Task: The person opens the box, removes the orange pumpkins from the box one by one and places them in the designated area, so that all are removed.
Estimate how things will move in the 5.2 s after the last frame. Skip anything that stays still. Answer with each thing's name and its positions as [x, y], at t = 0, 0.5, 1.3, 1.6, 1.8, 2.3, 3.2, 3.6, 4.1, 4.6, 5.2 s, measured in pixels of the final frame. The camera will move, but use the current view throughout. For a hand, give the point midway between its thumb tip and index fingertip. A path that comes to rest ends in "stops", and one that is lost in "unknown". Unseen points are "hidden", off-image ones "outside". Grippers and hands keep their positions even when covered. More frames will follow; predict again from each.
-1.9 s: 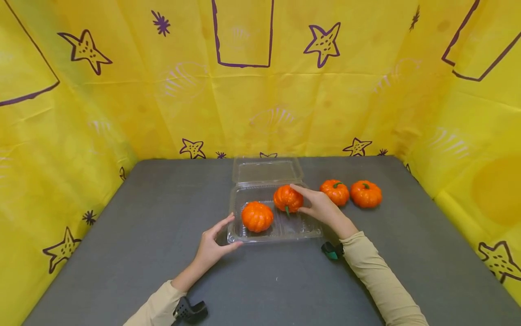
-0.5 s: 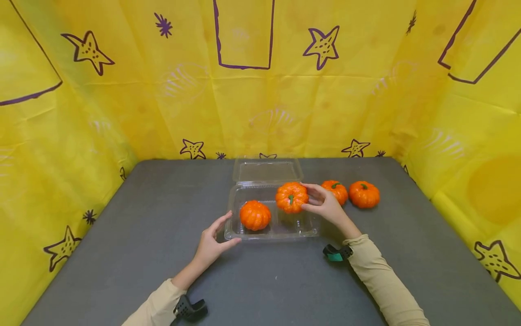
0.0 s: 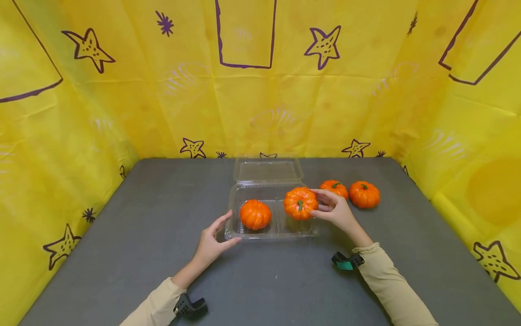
small orange pumpkin: [300, 203] [306, 205] [327, 209] [334, 210] [338, 211] [340, 216] stops
right hand: [309, 202] [315, 205] [338, 210] [345, 211] [349, 213] [350, 217] [351, 217] [352, 216] [357, 208] [344, 199] [290, 183]

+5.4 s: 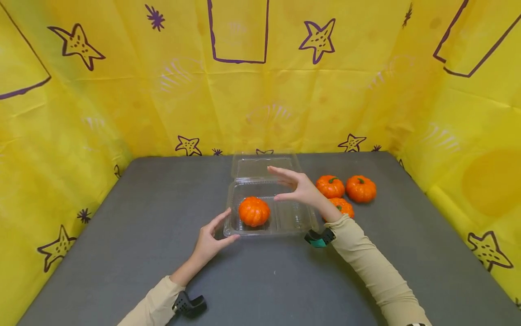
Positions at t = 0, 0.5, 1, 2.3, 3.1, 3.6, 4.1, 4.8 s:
small orange pumpkin: [254, 212] [254, 212] [253, 212] [259, 209] [271, 205] [287, 201] [308, 203] [351, 202]
right hand: [269, 185] [246, 201] [244, 213] [255, 214] [268, 207] [293, 202] [317, 200] [363, 208]

